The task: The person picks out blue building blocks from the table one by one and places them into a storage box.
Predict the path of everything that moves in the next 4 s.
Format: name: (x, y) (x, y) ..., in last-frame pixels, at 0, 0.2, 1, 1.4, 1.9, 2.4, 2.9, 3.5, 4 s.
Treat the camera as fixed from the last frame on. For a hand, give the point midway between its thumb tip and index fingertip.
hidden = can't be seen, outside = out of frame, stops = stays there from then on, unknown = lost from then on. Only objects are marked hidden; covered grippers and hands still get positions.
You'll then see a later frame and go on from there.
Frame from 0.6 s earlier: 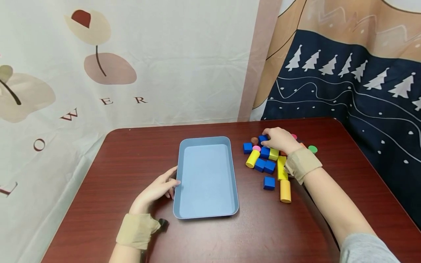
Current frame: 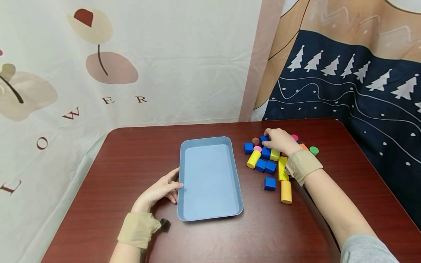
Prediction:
blue cube block: (264, 140) (264, 140) (256, 134) (240, 132) (219, 136) (206, 142) (201, 147) (198, 153) (198, 154)
right hand: (258, 139) (258, 140) (250, 133) (233, 132) (211, 137) (198, 143) (193, 148) (191, 154) (191, 155)

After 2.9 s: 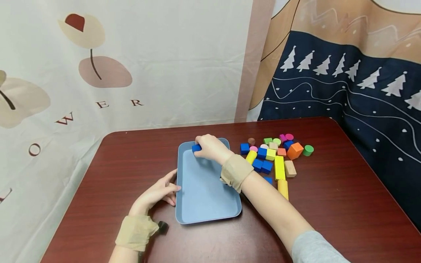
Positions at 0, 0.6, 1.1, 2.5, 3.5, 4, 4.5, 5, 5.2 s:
right hand: (190, 150) (188, 157) (187, 157) (186, 149) (202, 137) (215, 133) (225, 137) (231, 142) (232, 144)

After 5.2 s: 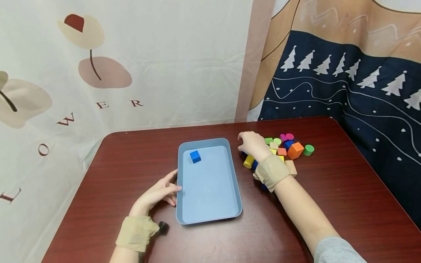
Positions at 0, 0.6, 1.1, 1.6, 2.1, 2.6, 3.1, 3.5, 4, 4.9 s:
blue cube block: (245, 151) (244, 148) (243, 147) (241, 143) (240, 141) (236, 137) (227, 136) (217, 139) (210, 145) (209, 152)
yellow cylinder block: (249, 161) (249, 161) (249, 161) (246, 159) (242, 157) (239, 155) (245, 155) stops
right hand: (233, 144) (234, 147) (234, 146) (232, 143) (231, 141) (227, 138) (218, 137) (207, 140) (201, 146) (200, 152)

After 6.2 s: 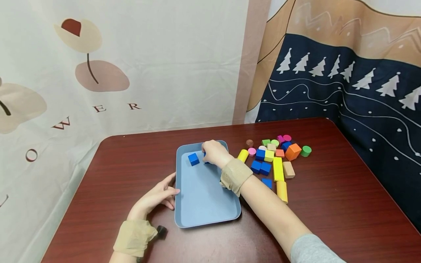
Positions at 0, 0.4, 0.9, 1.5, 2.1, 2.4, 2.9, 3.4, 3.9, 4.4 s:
right hand: (197, 157) (196, 154) (198, 147) (214, 138) (236, 138) (241, 141) (245, 147) (249, 151) stops

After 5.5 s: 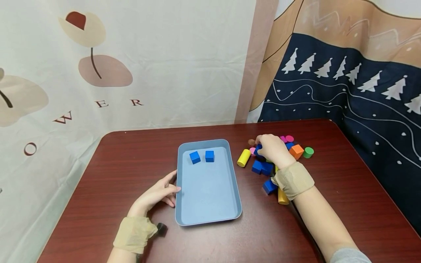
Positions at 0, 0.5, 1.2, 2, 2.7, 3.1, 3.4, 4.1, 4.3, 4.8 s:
blue cube block: (259, 150) (252, 146) (236, 145) (212, 148) (200, 156) (194, 162) (193, 166) (192, 170) stops
right hand: (251, 148) (244, 144) (226, 144) (202, 149) (189, 157) (183, 162) (182, 165) (183, 169) stops

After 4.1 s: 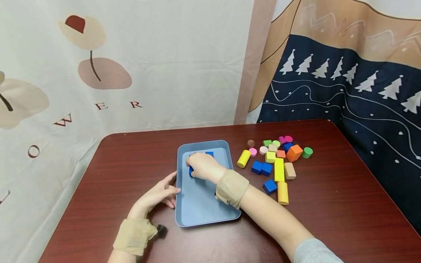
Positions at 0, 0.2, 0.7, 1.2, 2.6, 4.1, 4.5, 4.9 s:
right hand: (183, 171) (183, 172) (182, 172) (182, 171) (181, 167) (228, 135) (250, 132) (265, 134)

